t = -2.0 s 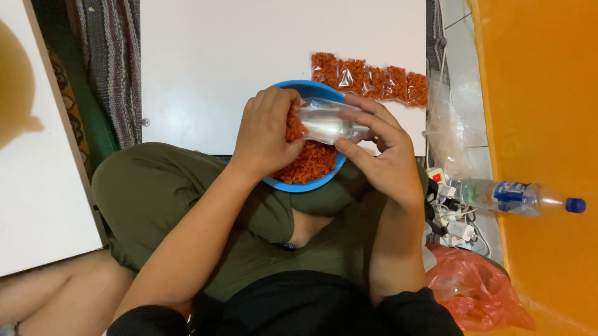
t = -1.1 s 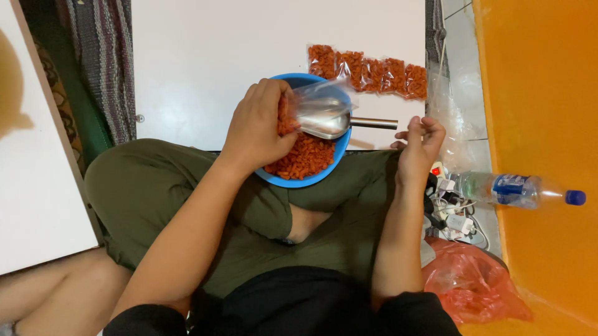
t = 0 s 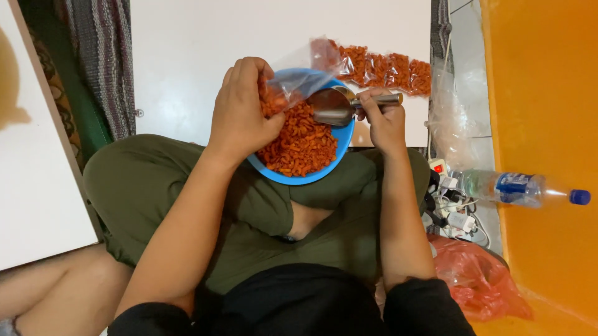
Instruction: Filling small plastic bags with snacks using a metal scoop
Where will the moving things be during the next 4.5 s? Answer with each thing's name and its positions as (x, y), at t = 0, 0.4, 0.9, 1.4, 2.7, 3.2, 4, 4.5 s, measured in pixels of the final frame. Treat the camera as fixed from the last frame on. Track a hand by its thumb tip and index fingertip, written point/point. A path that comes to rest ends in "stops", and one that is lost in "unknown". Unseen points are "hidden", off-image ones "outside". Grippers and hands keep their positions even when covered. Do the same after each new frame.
small clear plastic bag of orange snacks: (288, 88) (287, 87) (287, 88) (286, 88) (306, 114) (296, 87) (291, 86) (289, 87)
metal scoop: (342, 105) (341, 113) (337, 119) (352, 118) (440, 118) (413, 124) (364, 141) (361, 154)
left hand: (275, 109)/(267, 82) (275, 114)/(267, 82) (274, 114)/(267, 83) (273, 114)/(266, 81) (297, 139)/(302, 101) (291, 116)/(277, 80) (285, 113)/(274, 77) (285, 112)/(273, 76)
right hand: (364, 95)/(361, 98) (367, 98)/(359, 104) (365, 102)/(356, 108) (384, 104)/(373, 109) (520, 112)/(501, 118) (474, 116)/(460, 122) (395, 127)/(388, 145) (382, 132)/(376, 149)

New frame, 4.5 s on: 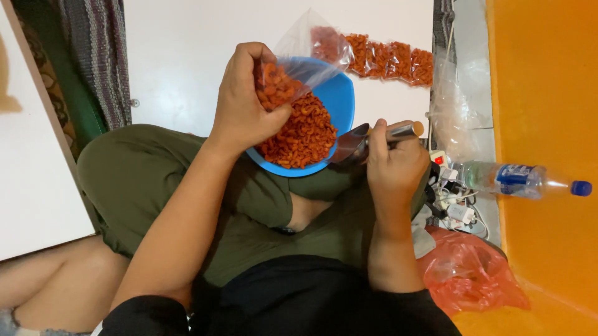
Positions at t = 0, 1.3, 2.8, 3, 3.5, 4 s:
metal scoop: (361, 144) (347, 134) (358, 111) (364, 113) (364, 109) (382, 111)
right hand: (382, 122)/(377, 140) (368, 113)/(364, 128) (396, 105)/(387, 110) (404, 107)/(392, 110) (404, 105)/(396, 109) (422, 106)/(413, 109)

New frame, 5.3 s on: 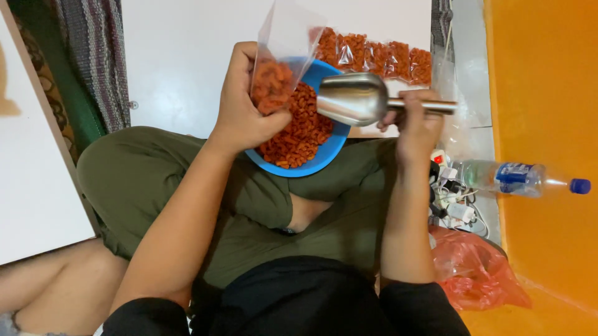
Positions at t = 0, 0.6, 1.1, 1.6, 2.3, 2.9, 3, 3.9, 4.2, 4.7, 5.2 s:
small clear plastic bag of orange snacks: (278, 70) (283, 72) (289, 81) (306, 99) (284, 77) (281, 75) (298, 84) (314, 108) (314, 112) (310, 97) (305, 102)
metal scoop: (367, 101) (339, 111) (373, 110) (455, 92) (387, 96) (353, 95) stops
left hand: (280, 105)/(268, 68) (280, 104)/(268, 66) (278, 111)/(273, 74) (292, 125)/(292, 89) (296, 108)/(279, 64) (308, 102)/(266, 51) (313, 116)/(280, 64) (318, 101)/(320, 86) (313, 89)/(320, 92) (300, 80)/(307, 86) (294, 81)/(299, 94)
right hand: (407, 95)/(405, 98) (369, 99)/(365, 105) (415, 100)/(404, 104) (531, 93)/(506, 98) (437, 97)/(427, 97) (400, 101)/(402, 97) (351, 114)/(366, 86) (349, 81)/(340, 82) (346, 80)/(338, 84) (345, 80)/(328, 93) (336, 79)/(329, 106)

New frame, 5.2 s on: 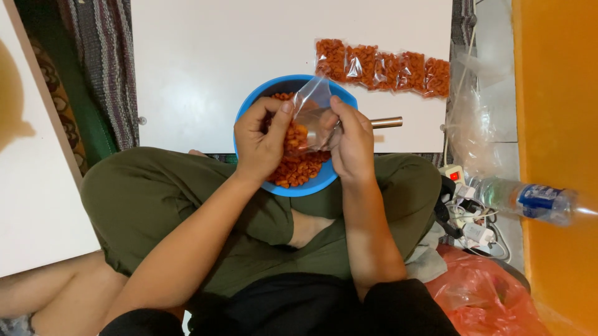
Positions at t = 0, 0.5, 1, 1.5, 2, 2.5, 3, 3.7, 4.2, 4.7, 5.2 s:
small clear plastic bag of orange snacks: (301, 123) (294, 129) (283, 122) (300, 110) (301, 111) (299, 114) (299, 122) (290, 123) (297, 111) (299, 108) (307, 121)
left hand: (288, 104)/(294, 117) (279, 101)/(294, 104) (261, 93)/(266, 93) (277, 90)/(271, 72) (285, 93)/(284, 89) (280, 92)/(279, 106) (289, 102)/(275, 118) (282, 86)/(267, 75) (302, 111)/(292, 88) (310, 130)/(303, 90) (313, 142)/(312, 102)
right hand: (335, 99)/(328, 126) (312, 109)/(318, 98) (301, 136)/(302, 94) (320, 104)/(313, 100) (331, 100)/(319, 98) (333, 100)/(319, 106) (316, 115)/(314, 133) (282, 139)/(295, 107) (302, 130)/(317, 92) (320, 111)/(324, 95) (343, 99)/(349, 76)

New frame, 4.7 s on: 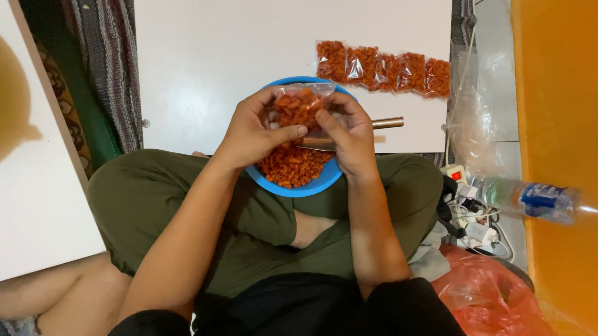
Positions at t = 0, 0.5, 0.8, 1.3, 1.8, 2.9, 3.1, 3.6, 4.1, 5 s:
small clear plastic bag of orange snacks: (300, 110) (309, 122) (308, 125) (304, 120) (305, 114) (306, 110) (306, 106) (308, 106) (309, 108) (307, 113)
left hand: (311, 132)/(304, 92) (314, 143)/(313, 104) (314, 153)/(310, 83) (311, 143)/(304, 89) (309, 133)/(307, 108) (312, 117)/(311, 113) (311, 119)/(307, 107) (309, 121)/(299, 98) (307, 120)/(301, 104) (310, 120)/(303, 110)
right hand: (321, 112)/(325, 97) (343, 101)/(349, 78) (336, 105)/(341, 93) (339, 109)/(323, 98) (307, 129)/(321, 96) (305, 129)/(313, 103) (309, 122)/(318, 98) (310, 128)/(320, 101) (308, 127)/(318, 100) (322, 115)/(314, 98)

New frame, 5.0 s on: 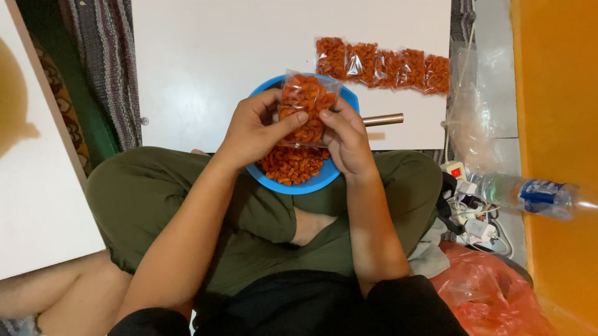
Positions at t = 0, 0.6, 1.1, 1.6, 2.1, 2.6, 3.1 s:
small clear plastic bag of orange snacks: (306, 109) (310, 112) (307, 106) (341, 92) (448, 89) (413, 109) (410, 109)
left hand: (310, 116)/(303, 106) (312, 118)/(306, 108) (309, 114)/(305, 103) (309, 125)/(302, 93) (301, 112)/(296, 94) (301, 116)/(296, 99) (283, 96)/(276, 118)
right hand: (321, 111)/(313, 94) (331, 106)/(328, 110) (307, 122)/(310, 103) (343, 108)/(348, 97) (452, 92)/(451, 100) (416, 107)/(417, 110) (444, 105)/(431, 124)

